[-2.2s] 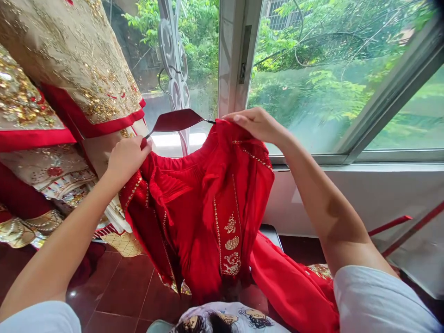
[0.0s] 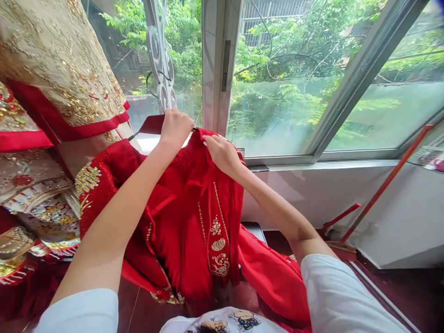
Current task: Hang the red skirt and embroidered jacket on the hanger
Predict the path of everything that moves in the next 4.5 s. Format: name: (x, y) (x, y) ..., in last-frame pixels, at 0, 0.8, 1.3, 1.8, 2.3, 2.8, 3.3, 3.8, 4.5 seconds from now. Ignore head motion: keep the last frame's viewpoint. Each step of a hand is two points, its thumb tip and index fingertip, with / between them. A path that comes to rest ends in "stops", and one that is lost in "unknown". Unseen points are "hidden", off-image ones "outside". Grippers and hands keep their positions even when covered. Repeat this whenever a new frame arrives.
red skirt with gold embroidery: (182, 211) (192, 207) (184, 211) (177, 217) (178, 223) (176, 229) (181, 220) (178, 212) (181, 209)
left hand: (193, 123)/(189, 129) (202, 127)/(191, 129) (197, 130)/(188, 133) (201, 134)/(196, 134) (126, 198)/(121, 198) (165, 180)/(167, 189) (171, 194)/(170, 194) (168, 224)/(175, 229) (177, 227)/(175, 216)
right hand: (209, 143)/(204, 144) (270, 133)/(255, 126) (232, 139)/(229, 135) (230, 142)/(222, 152) (199, 200)/(209, 198) (175, 174)/(189, 188) (183, 184)/(185, 189) (185, 220)/(184, 217) (178, 219)/(177, 225)

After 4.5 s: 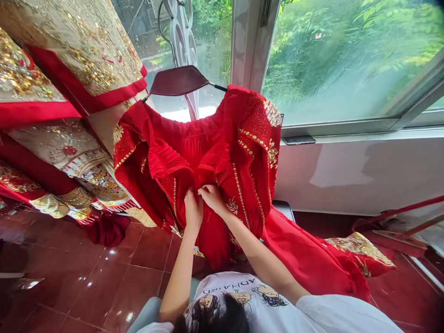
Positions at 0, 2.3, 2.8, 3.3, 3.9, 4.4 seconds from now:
left hand: (198, 197)/(195, 187) (208, 180)/(206, 175) (205, 176)/(209, 180) (205, 182)/(206, 183) (197, 176)/(200, 179) unknown
right hand: (199, 190)/(198, 195) (204, 168)/(202, 174) (206, 171)/(203, 178) (200, 164)/(200, 170) (198, 169)/(203, 177) (196, 163)/(194, 171)

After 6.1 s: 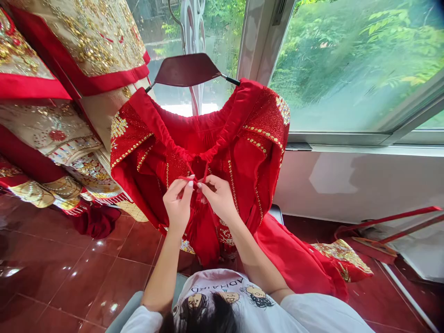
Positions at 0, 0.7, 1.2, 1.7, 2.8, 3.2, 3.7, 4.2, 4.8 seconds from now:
red skirt with gold embroidery: (200, 178) (199, 181) (199, 179) (201, 181) (201, 184) (201, 187) (202, 190) (199, 193) (199, 187)
left hand: (191, 182)/(195, 180) (197, 177)/(192, 172) (164, 186)/(169, 182) (137, 195)/(145, 194) (118, 126)/(111, 146) (161, 134)/(156, 125) (193, 145)/(193, 144) (189, 133)/(181, 132) (172, 124)/(167, 137)
right hand: (198, 183)/(199, 186) (196, 185)/(199, 191) (194, 187)/(193, 193) (205, 183)/(205, 189) (261, 122)/(259, 124) (245, 132)/(244, 133) (218, 136)/(216, 138) (213, 135)/(218, 141) (235, 125)/(237, 136)

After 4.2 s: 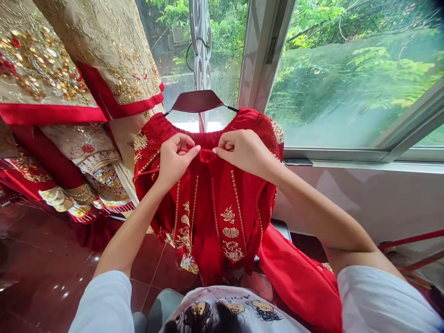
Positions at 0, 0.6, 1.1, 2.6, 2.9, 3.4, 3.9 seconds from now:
red skirt with gold embroidery: (207, 199) (207, 194) (210, 191) (210, 195) (202, 184) (202, 181) (208, 181)
left hand: (200, 148)/(193, 147) (186, 141)/(182, 151) (176, 116)/(180, 125) (206, 134)/(208, 141) (202, 130)/(206, 140) (207, 137)/(212, 138) (201, 128)/(208, 131)
right hand: (219, 150)/(223, 155) (237, 142)/(240, 152) (237, 130)/(229, 135) (238, 108)/(231, 119) (218, 121)/(214, 126) (222, 126)/(211, 137) (213, 131)/(208, 136)

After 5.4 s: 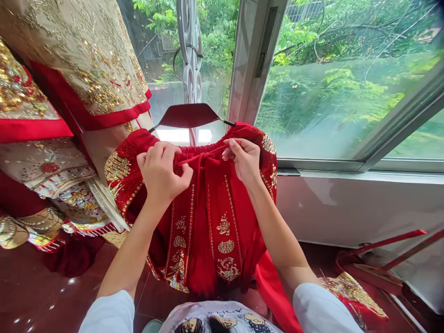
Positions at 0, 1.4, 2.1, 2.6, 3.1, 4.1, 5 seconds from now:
red skirt with gold embroidery: (200, 208) (204, 210) (201, 219) (201, 219) (201, 219) (205, 209) (201, 204)
left hand: (186, 162)/(185, 158) (206, 161)/(210, 164) (189, 54)/(182, 77) unknown
right hand: (231, 140)/(225, 143) (230, 152)/(231, 146) (212, 118)/(228, 134) (213, 116)/(225, 129) (234, 121)/(229, 121) (224, 161)/(221, 161) (235, 156)/(235, 152)

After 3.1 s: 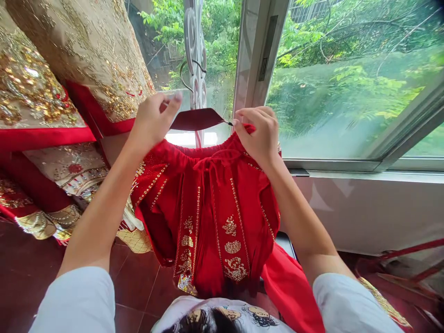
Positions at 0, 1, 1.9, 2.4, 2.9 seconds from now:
red skirt with gold embroidery: (208, 213) (211, 208) (207, 204) (187, 184) (187, 184)
red jacket with gold cuffs: (291, 291) (291, 291) (291, 291) (319, 287) (315, 287)
left hand: (183, 94)/(174, 113) (190, 161)/(189, 158) (191, 162)/(187, 161) (275, 269)/(286, 268) (285, 283)/(292, 267)
right hand: (236, 123)/(232, 123) (228, 160)/(225, 160) (237, 155)/(238, 152) (332, 288)/(331, 281) (348, 315)/(368, 317)

